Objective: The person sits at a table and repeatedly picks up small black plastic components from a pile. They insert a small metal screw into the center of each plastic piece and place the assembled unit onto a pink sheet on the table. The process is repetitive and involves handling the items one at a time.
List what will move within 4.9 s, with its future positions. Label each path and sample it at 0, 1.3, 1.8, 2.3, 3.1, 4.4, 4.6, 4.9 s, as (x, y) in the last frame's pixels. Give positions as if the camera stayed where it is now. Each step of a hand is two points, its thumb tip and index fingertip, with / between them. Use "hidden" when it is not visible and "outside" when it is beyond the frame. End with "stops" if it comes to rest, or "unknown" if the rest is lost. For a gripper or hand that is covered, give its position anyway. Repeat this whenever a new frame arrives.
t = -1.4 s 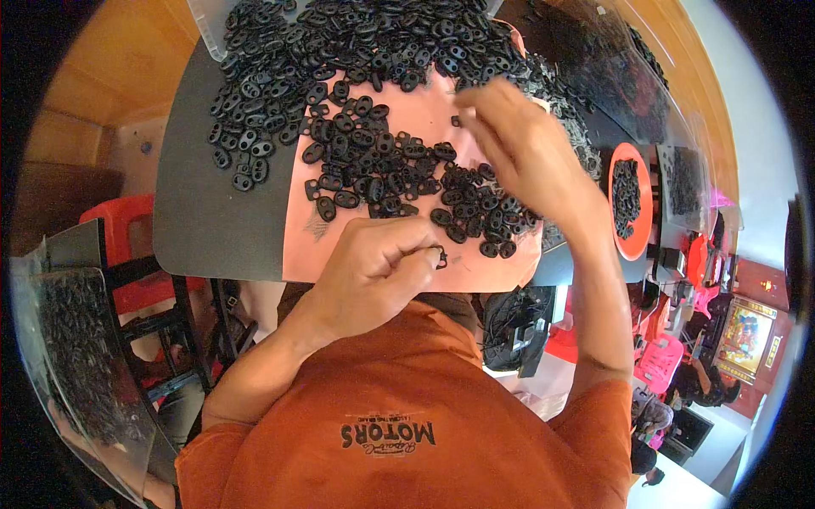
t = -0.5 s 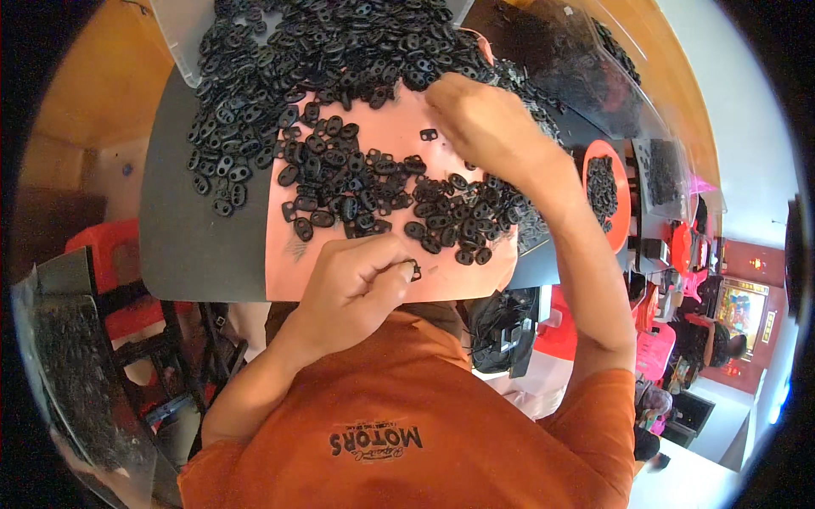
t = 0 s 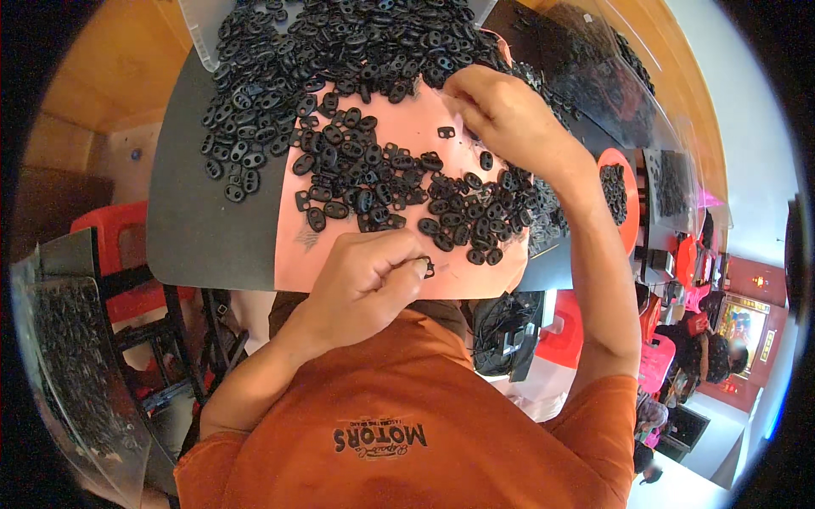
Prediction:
small black plastic cord-lock insert: (427, 267) (419, 236) (423, 248) (422, 255) (419, 265) stops
black oval plastic piece: (432, 162) (432, 162) (432, 162) (432, 162) (432, 162) (432, 162) (425, 161) (424, 126)
left hand: (419, 264)/(406, 273) (411, 242)/(419, 243) (410, 251)/(419, 258) (410, 256)/(415, 261) (410, 263)/(416, 271) (414, 269)/(415, 274) (414, 267)/(406, 279) (411, 270)/(405, 279)
right hand: (459, 99)/(459, 89) (433, 213)/(432, 222) (436, 235)/(443, 238) (436, 245)/(448, 249) (430, 252)/(439, 260) (448, 253)/(442, 238) (442, 167)/(442, 152) (449, 131)/(450, 117)

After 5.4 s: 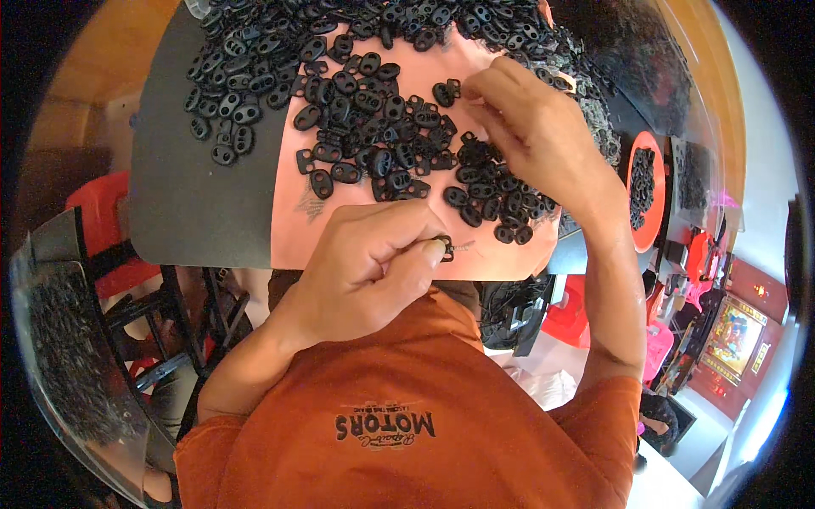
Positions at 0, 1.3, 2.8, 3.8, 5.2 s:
small black plastic cord-lock insert: (446, 248) (450, 247) (448, 247) (448, 244) (414, 227)
left hand: (431, 248)/(425, 255) (442, 246)/(437, 256) (440, 250)/(433, 255) (439, 247)/(431, 257) (395, 225)/(412, 239)
right hand: (486, 109)/(481, 89) (481, 105)/(481, 82) (463, 102)/(457, 82) (456, 69)/(459, 64) (433, 210)/(425, 197)

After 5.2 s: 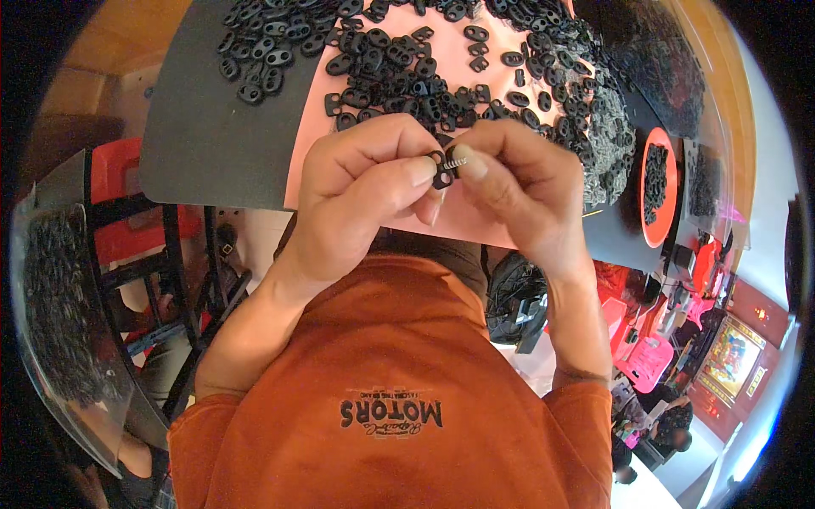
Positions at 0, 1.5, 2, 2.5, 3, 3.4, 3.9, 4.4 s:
small black plastic cord-lock insert: (441, 169) (460, 174) (462, 171) (465, 162) (465, 186) (467, 199) (465, 207) (470, 210)
black oval cord-lock shell: hidden (474, 169) (476, 165) (483, 150) (472, 178) (471, 184) (470, 194) (474, 198)
left hand: (422, 163)/(437, 182) (456, 171)/(454, 194) (462, 171)/(461, 190) (457, 155)/(473, 165) (453, 163)/(459, 197) (457, 176)/(453, 208) (452, 180)/(435, 218) (457, 186)/(447, 224)
right hand: (458, 159)/(450, 150) (471, 146)/(481, 172) (474, 144)/(480, 172) (470, 177)/(480, 133) (454, 205)/(463, 149) (446, 226)/(478, 168) (438, 230)/(481, 176) (450, 234)/(490, 195)

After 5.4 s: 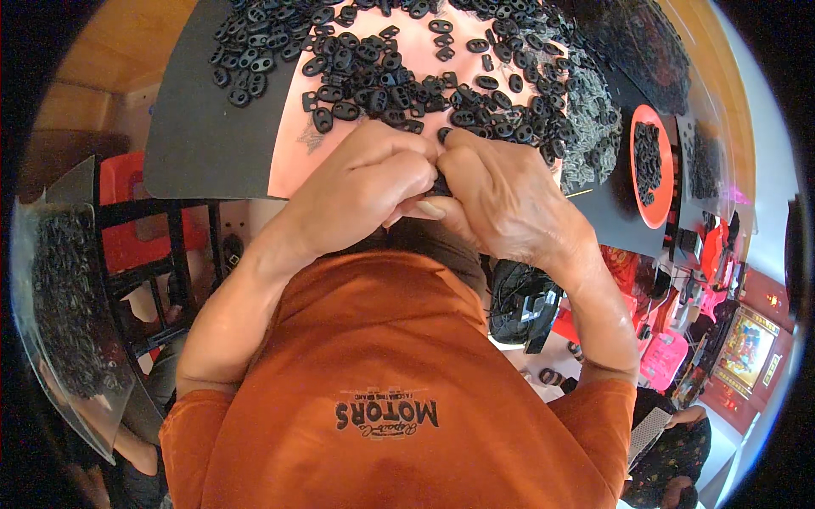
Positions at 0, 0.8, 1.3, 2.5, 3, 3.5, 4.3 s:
left hand: (425, 170)/(399, 206) (423, 167)/(395, 204) (419, 169)/(393, 205) (415, 160)/(399, 196) (429, 164)/(415, 207) (445, 177)/(416, 218) (439, 172)/(417, 216)
right hand: (413, 215)/(455, 176) (411, 214)/(454, 179) (412, 214)/(450, 183) (421, 207)/(451, 158) (416, 218)/(458, 175) (434, 218)/(467, 194) (429, 222)/(454, 191)

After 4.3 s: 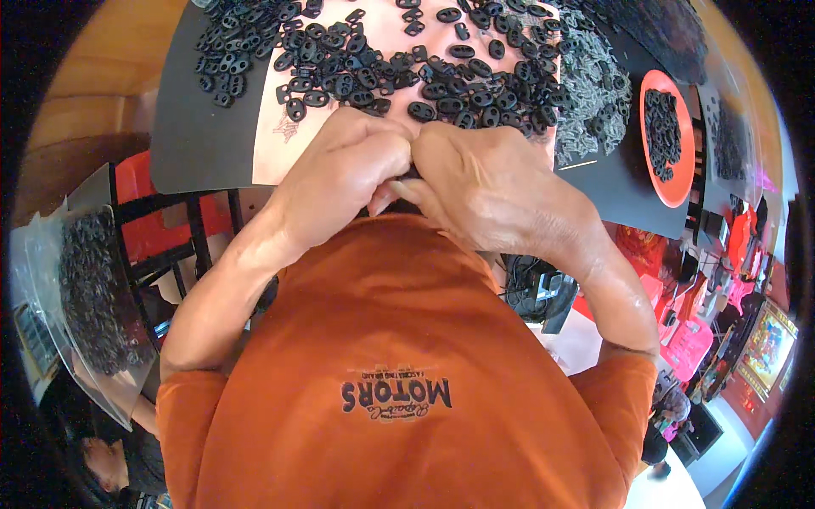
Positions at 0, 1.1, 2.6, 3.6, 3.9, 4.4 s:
small black plastic cord-lock insert: hidden (409, 171) (385, 152) (403, 135) stops
black oval cord-lock shell: hidden (415, 154) (351, 107) (377, 96) (388, 103) (388, 107)
left hand: (402, 149)/(381, 194) (396, 149)/(403, 178) (330, 98)/(344, 134) (356, 91)/(361, 119) (369, 98)/(370, 127) (370, 105)/(373, 138)
right hand: (397, 198)/(428, 166) (426, 178)/(438, 148) (394, 146)/(407, 162) (419, 127)/(424, 135) (413, 131)/(417, 135) (407, 127)/(415, 136)

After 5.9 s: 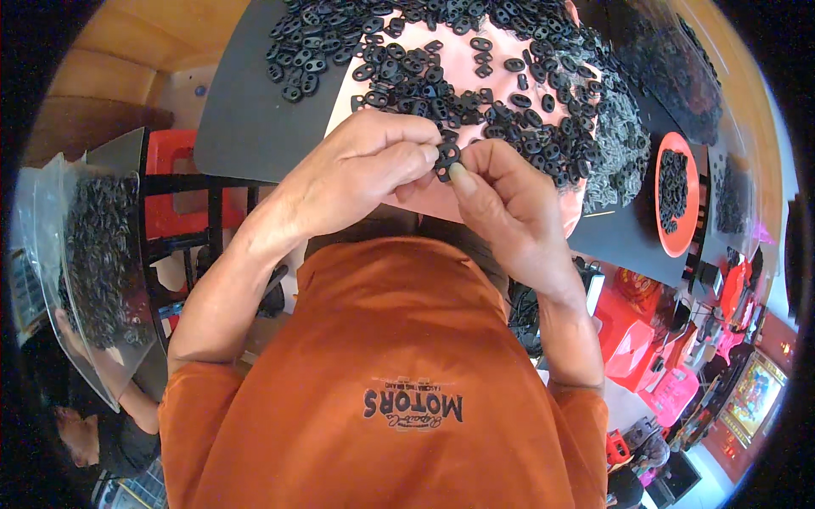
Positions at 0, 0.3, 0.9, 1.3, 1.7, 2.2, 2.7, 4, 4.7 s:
small black plastic cord-lock insert: (444, 173) (450, 182) (457, 189) (459, 188) (460, 188) (462, 188) (485, 205) hidden hidden
black oval cord-lock shell: (447, 155) (450, 167) (459, 179) (457, 197) (452, 192) (464, 177) (482, 194) hidden hidden
left hand: (435, 156)/(419, 180) (430, 161)/(410, 191) (435, 171)/(404, 193) (438, 185)/(404, 206) (436, 184)/(407, 210) (442, 173)/(420, 198) (494, 221)/(469, 182) (486, 189)/(475, 195) (496, 196)/(463, 201)
right hand: (450, 183)/(462, 185) (442, 196)/(456, 154) (449, 209)/(463, 163) (437, 223)/(465, 187) (432, 215)/(463, 187) (482, 170)/(488, 179) (503, 182)/(490, 201) (554, 95)/(551, 84) (510, 52)/(502, 41)

